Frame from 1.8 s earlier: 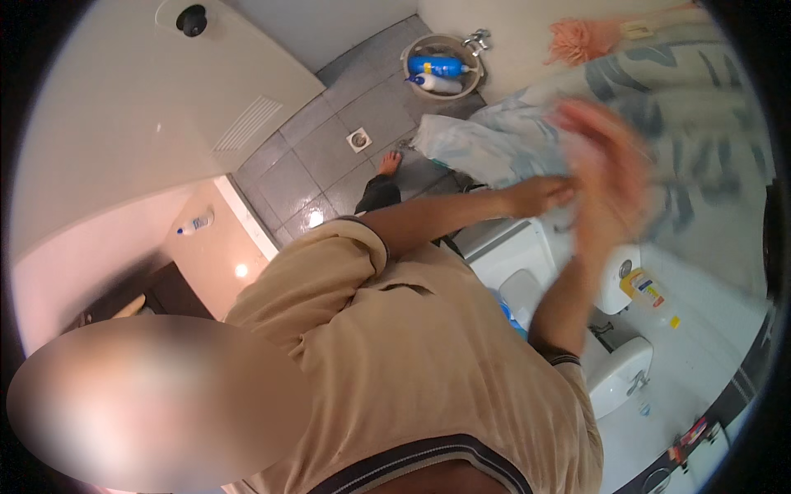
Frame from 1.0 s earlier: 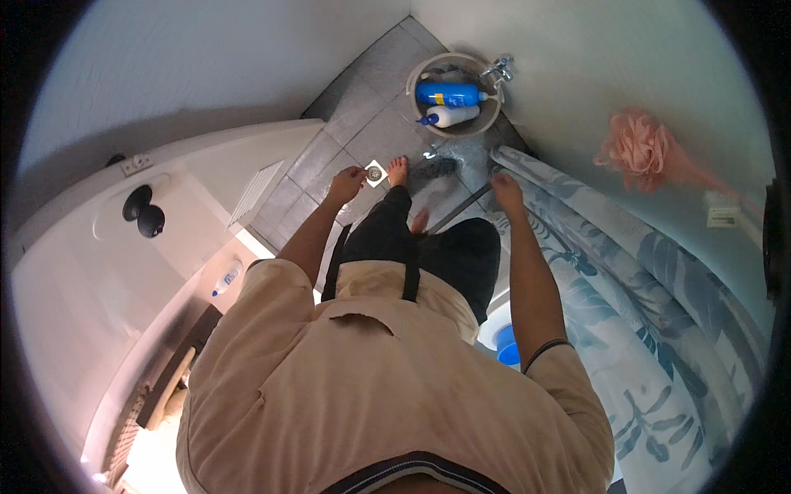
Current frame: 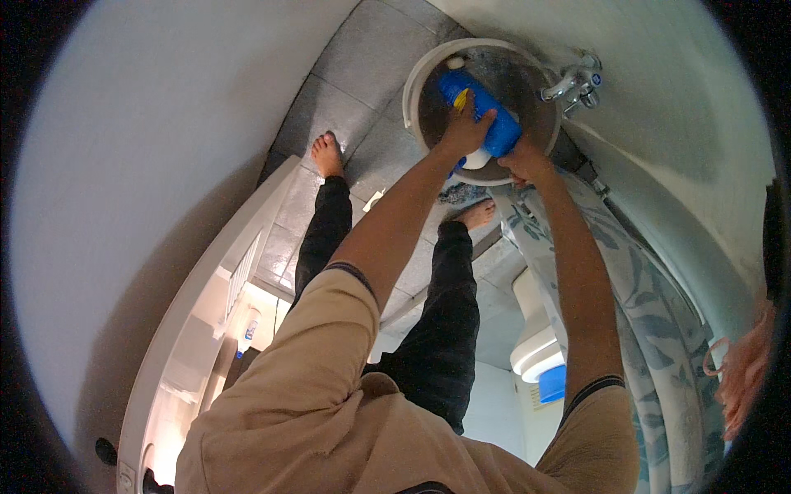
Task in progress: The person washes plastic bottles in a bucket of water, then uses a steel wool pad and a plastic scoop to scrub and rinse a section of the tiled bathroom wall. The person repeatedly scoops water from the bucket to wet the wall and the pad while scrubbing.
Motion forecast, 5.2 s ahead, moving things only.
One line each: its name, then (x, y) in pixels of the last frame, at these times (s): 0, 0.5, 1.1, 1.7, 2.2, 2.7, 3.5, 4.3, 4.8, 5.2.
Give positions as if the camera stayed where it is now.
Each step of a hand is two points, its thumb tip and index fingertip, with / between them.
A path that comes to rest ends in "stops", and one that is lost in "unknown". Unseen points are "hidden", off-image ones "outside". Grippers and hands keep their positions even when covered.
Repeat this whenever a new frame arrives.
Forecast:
blue pump bottle: (480, 112) (478, 110) (468, 115) (471, 111) (477, 114) (486, 85) (477, 92) hidden hidden hidden
leaf-patterned shower curtain: (649, 333) (649, 333) (649, 333) (649, 333) (649, 333) (649, 333) (649, 333) (649, 333) (649, 333) (694, 396)
left hand: (492, 112)/(460, 92) (479, 95)/(440, 89) (464, 92)/(456, 106) (467, 92)/(453, 88) (460, 81)/(457, 86) (501, 75)/(473, 44) (476, 119)/(467, 72) unknown
right hand: (509, 159)/(514, 141) (523, 144)/(523, 132) (489, 93)/(495, 88) (490, 108)/(497, 109) (518, 112)/(498, 124) (507, 87)/(500, 85) (477, 70)/(487, 67) unknown

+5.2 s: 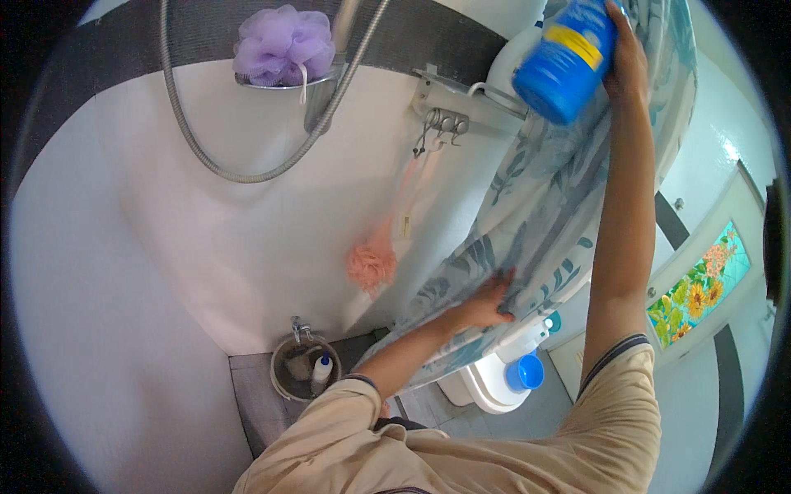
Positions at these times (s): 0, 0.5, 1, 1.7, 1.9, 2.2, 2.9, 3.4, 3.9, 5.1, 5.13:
blue pump bottle: (571, 56) (487, 51) hidden hidden hidden hidden hidden hidden hidden hidden hidden
white shampoo bottle with blue pump: (321, 369) (321, 369) (321, 369) (324, 366) (314, 376) (317, 382) (327, 389) (322, 393) (313, 373) stops
beige plastic scoop: (299, 366) (299, 366) (299, 366) (299, 366) (299, 366) (301, 365) (303, 360) (316, 366) (335, 358) (355, 354) (355, 354)
leaf-patterned shower curtain: (544, 235) (527, 233) (513, 288) (447, 337) stops
left hand: (509, 319)/(509, 269) (470, 339)/(468, 307) (398, 374)/(392, 373) (314, 362)/(311, 363) (309, 372)/(308, 371) (309, 377)/(312, 377) (328, 384)/(308, 388) (310, 387)/(312, 388) (323, 373)/(320, 375) stops
right hand: (612, 9)/(598, 14) outside (434, 183)/(437, 151) (320, 369)/(331, 353) (323, 371)/(324, 366) (320, 348)/(320, 350) (331, 376)/(334, 377) (353, 391)/(352, 384) (367, 396)/(367, 388) (373, 360)/(374, 364) (369, 361)/(371, 364)

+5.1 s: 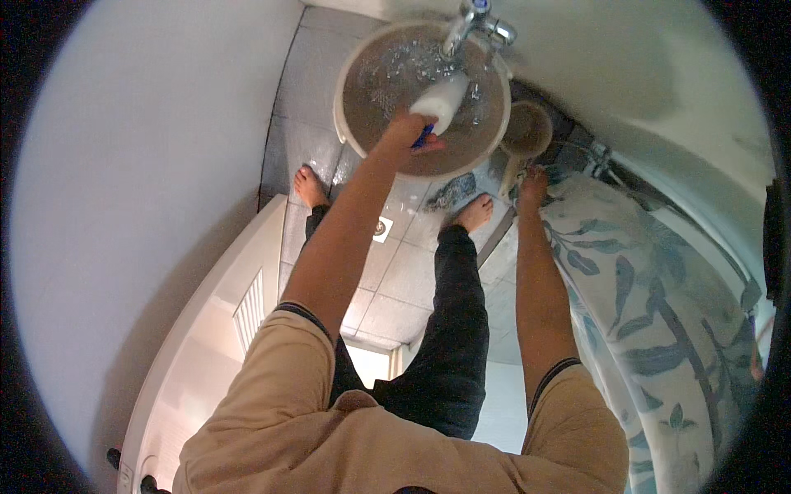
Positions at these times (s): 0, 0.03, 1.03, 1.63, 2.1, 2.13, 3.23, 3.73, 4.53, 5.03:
white shampoo bottle with blue pump: (439, 104) (439, 103) (429, 136) (437, 134) (432, 127) (431, 127) (444, 134) (437, 142) (435, 148) (433, 134)
left hand: (437, 119)/(431, 123) (438, 120)/(431, 123) (439, 139)/(423, 114) (433, 145)/(418, 129) (417, 119)/(427, 118) (416, 119)/(425, 118) (432, 125)/(434, 126) (434, 131)/(433, 125) (434, 155)/(434, 127) (411, 120)/(417, 116)
right hand: (534, 160)/(529, 161) (530, 156)/(524, 158) (443, 159)/(459, 141) (447, 110)/(447, 112) (421, 148)/(445, 112) (420, 149)/(445, 111) (459, 125)/(454, 124) (460, 140)/(447, 137) (448, 143)/(445, 136) (444, 122)/(441, 119)

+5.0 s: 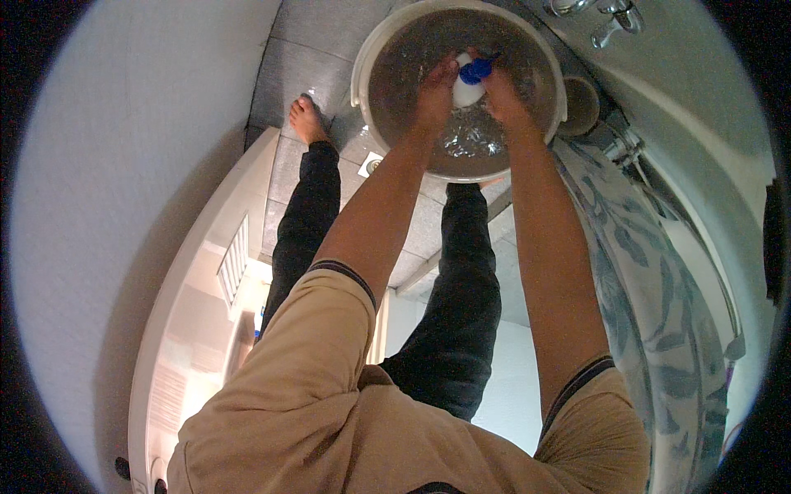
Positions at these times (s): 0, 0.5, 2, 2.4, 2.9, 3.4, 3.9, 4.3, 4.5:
white shampoo bottle with blue pump: (467, 82) (455, 92) (463, 95) (445, 127) (487, 456) hidden hidden hidden hidden
left hand: (447, 62)/(453, 58) (449, 67)/(443, 71) (455, 65)/(458, 71) (448, 117)/(452, 124) (464, 371)/(482, 249) unknown
right hand: (481, 69)/(476, 64) (471, 85)/(474, 73) (478, 78)/(461, 78) (457, 154)/(468, 117) (431, 418)/(610, 397) unknown

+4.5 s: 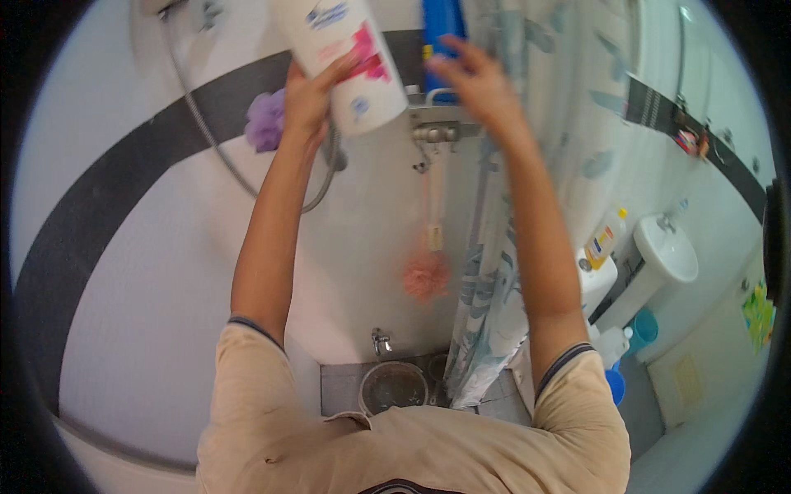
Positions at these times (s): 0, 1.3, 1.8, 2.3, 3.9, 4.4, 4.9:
blue pump bottle: (442, 43) (455, 42) (460, 38) (461, 27) (461, 27) (461, 27) hidden
white shampoo bottle with blue pump: (342, 56) (391, 35) (402, 34) (406, 41) (380, 55) (380, 55) hidden
left hand: (355, 61)/(334, 45) (404, 29)/(377, 18) (425, 45)/(387, 24) (432, 88)/(386, 55) (147, 380)/(97, 357) unknown
right hand: (424, 69)/(442, 44) (470, 70)/(477, 53) (461, 59)/(472, 40) outside (456, 211)/(442, 111) (450, 186)/(442, 139) (387, 284)/(382, 275)

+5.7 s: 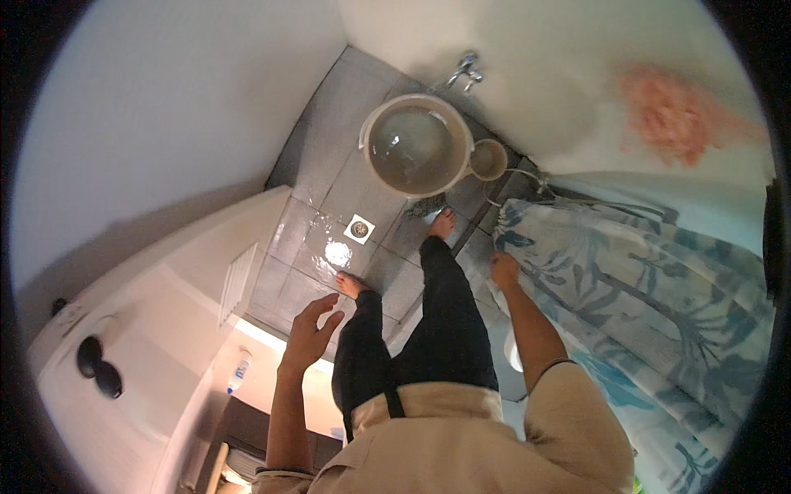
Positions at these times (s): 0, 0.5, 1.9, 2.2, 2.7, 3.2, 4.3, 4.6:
beige plastic bucket: (418, 146) (418, 146) (418, 146) (418, 146) (418, 146) (418, 146) (427, 185) (430, 196)
beige plastic scoop: (487, 159) (487, 159) (487, 159) (487, 159) (484, 167) (429, 202) (355, 175) (355, 175)
steel wool pad: (425, 206) (412, 211) (588, 153) (601, 121) (574, 115) (562, 111) (538, 103) (544, 111)
left hand: (340, 317)/(335, 300) (374, 298)/(377, 291) (426, 207)/(437, 200) (454, 201)/(459, 184) (452, 177)/(459, 163) (392, 196)/(397, 185) (355, 139)/(353, 126) (367, 155)/(358, 139)
right hand: (492, 264)/(492, 258) (417, 214)/(422, 212) (591, 147)/(603, 134) (594, 128)/(594, 113) (575, 131)/(576, 115) (570, 126)/(570, 109) (544, 114)/(548, 100) (548, 120)/(551, 107)

